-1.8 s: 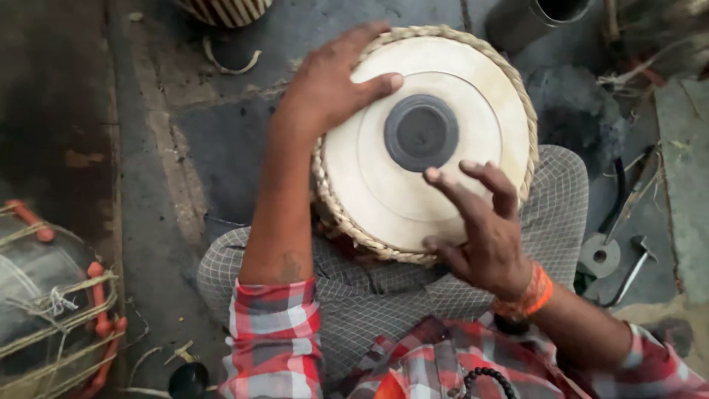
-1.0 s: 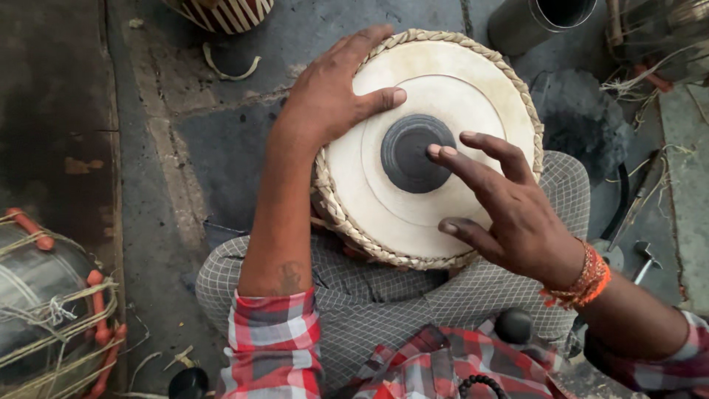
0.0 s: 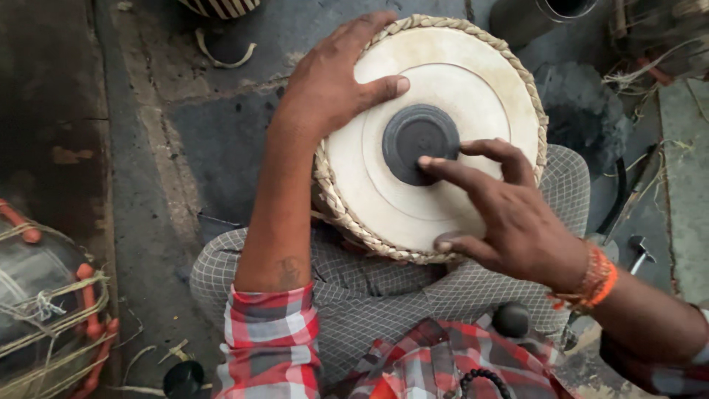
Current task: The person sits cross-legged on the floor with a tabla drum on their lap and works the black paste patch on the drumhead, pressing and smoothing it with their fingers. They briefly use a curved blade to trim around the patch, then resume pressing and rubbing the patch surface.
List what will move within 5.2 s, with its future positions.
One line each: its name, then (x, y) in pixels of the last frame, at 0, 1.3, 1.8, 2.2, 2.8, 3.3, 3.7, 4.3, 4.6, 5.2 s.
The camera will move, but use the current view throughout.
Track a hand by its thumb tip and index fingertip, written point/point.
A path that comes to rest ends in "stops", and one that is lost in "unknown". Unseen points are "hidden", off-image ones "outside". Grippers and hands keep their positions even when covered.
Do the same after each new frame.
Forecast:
tabla drum with cream head and black patch: (430, 141) (430, 139) (431, 140) (431, 141) (421, 148) (418, 153) (413, 158) (419, 155) stops
left hand: (407, 89)/(385, 10) (406, 85)/(392, 0) (404, 94)/(390, 11) (405, 94)/(392, 10) (401, 86)/(388, 11) (405, 86)/(389, 14) (400, 86)/(389, 27) stops
right hand: (436, 251)/(432, 158) (480, 200)/(498, 135) (473, 231)/(477, 151) (446, 230)/(451, 145) (440, 229)/(458, 155) (475, 189)/(497, 131) (468, 197)/(481, 132) (467, 243)/(465, 159) (467, 266)/(467, 172) (448, 251)/(451, 145)

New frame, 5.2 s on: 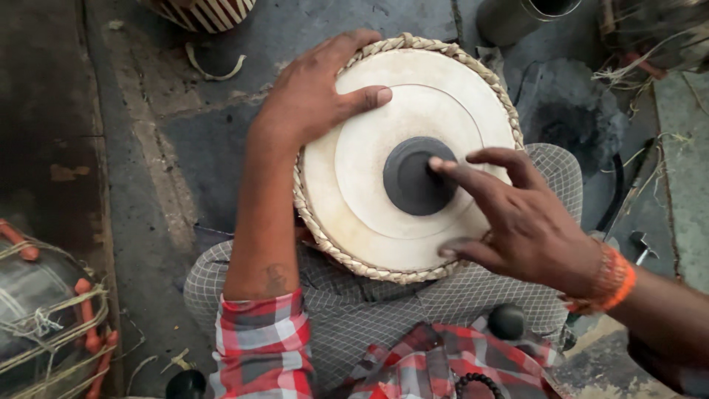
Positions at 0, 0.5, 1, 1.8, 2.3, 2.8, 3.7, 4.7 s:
left hand: (387, 102)/(369, 38) (388, 99)/(369, 34) (391, 94)/(371, 30) (391, 93)/(371, 31) (390, 92)/(375, 31) (382, 94)/(368, 18) (380, 91)/(365, 22) (388, 103)/(376, 31)
right hand: (435, 257)/(434, 151) (420, 249)/(416, 158) (424, 271)/(417, 183) (409, 264)/(407, 171) (407, 293)/(415, 219) (454, 206)/(466, 127) (435, 248)/(444, 170) (419, 236)/(415, 149)

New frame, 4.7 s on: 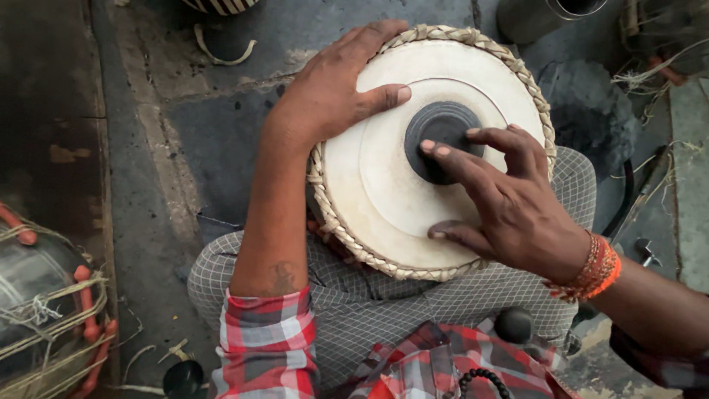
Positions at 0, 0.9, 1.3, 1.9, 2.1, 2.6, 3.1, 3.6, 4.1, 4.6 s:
tabla drum with cream head and black patch: (431, 153) (427, 148) (431, 150) (430, 151) (432, 150) (435, 147) (435, 143) (434, 133) stops
left hand: (406, 97)/(399, 21) (382, 96)/(341, 18) (406, 92)/(400, 12) (400, 93)/(395, 21) (405, 92)/(396, 16) (406, 89)/(397, 12) (403, 84)/(389, 6) (406, 81)/outside (411, 82)/(396, 3) (412, 79)/outside
right hand: (434, 235)/(436, 146) (485, 186)/(513, 118) (469, 214)/(477, 133) (429, 216)/(437, 123) (440, 250)/(446, 149) (417, 214)/(434, 118) (429, 254)/(453, 188) (460, 244)/(460, 147) (418, 241)/(415, 146) (425, 257)/(440, 176)

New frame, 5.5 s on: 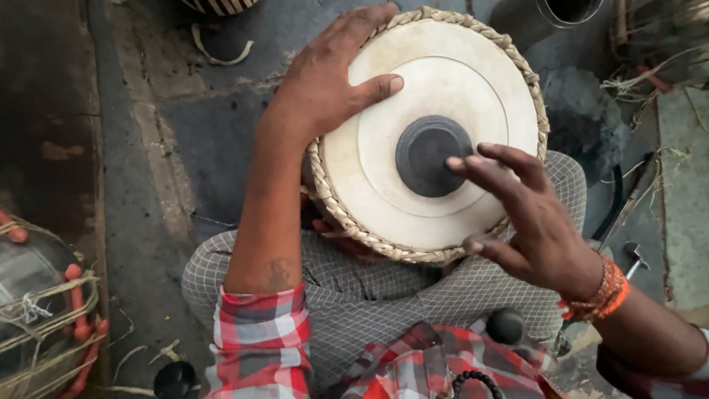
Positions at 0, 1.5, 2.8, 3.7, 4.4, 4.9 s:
tabla drum with cream head and black patch: (427, 136) (425, 135) (423, 139) (423, 152) (425, 150) (426, 146)
left hand: (399, 85)/(386, 5) (361, 88)/(323, 47) (386, 86)/(380, 11) (394, 94)/(374, 3) (396, 96)/(389, 19) (396, 86)/(389, 14)
right hand: (462, 247)/(471, 161) (480, 188)/(521, 118) (421, 235)/(438, 136) (481, 187)/(517, 95) (428, 241)/(437, 142) (433, 234)/(470, 145)

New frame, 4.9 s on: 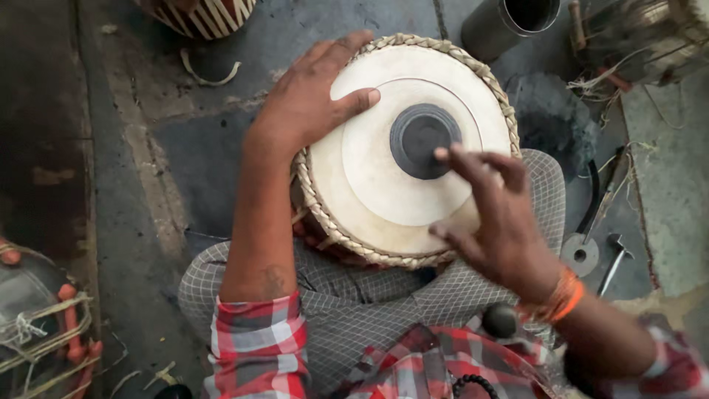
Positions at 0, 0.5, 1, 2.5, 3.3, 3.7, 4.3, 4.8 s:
left hand: (375, 98)/(363, 33) (358, 111)/(321, 34) (377, 101)/(366, 37) (381, 106)/(364, 34) (383, 106)/(364, 35) (364, 114)/(313, 42) (380, 106)/(361, 31) (380, 108)/(363, 31)
right hand: (418, 233)/(445, 146) (445, 209)/(454, 128) (416, 246)/(409, 155) (433, 260)/(424, 168) (399, 229)/(409, 133) (449, 201)/(470, 142) (440, 266)/(430, 179) (404, 240)/(410, 149)

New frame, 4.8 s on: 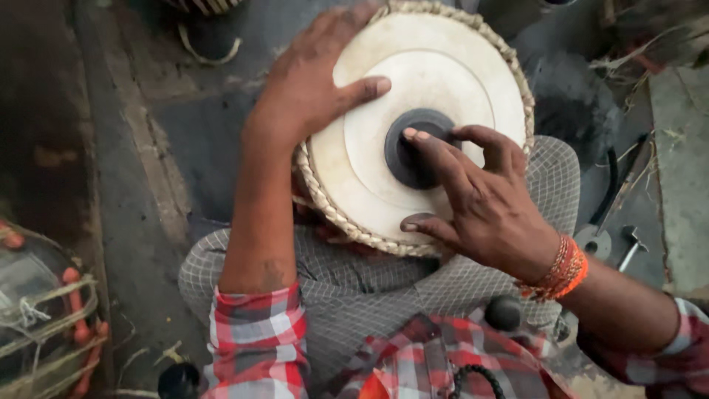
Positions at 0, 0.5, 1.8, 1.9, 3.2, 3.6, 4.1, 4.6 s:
tabla drum with cream head and black patch: (414, 130) (376, 129) (379, 123) stops
curved metal blade: (626, 183) (626, 183) (610, 143) (599, 154) (604, 157) (610, 140) (610, 148) (615, 142)
left hand: (386, 88)/(369, 2) (339, 91)/(322, 13) (615, 186)/(643, 154) (602, 182)/(629, 151) (623, 165)/(673, 146) (628, 156)/(672, 133) (635, 156)/(686, 136) (621, 176)/(653, 150)
right hand: (407, 230)/(416, 134) (581, 163)/(627, 124) (683, 187)/(698, 152) (702, 189)/(699, 150) (686, 195)/(672, 142) (696, 188)/(683, 139) (700, 204)/(687, 147) (700, 171)/outside

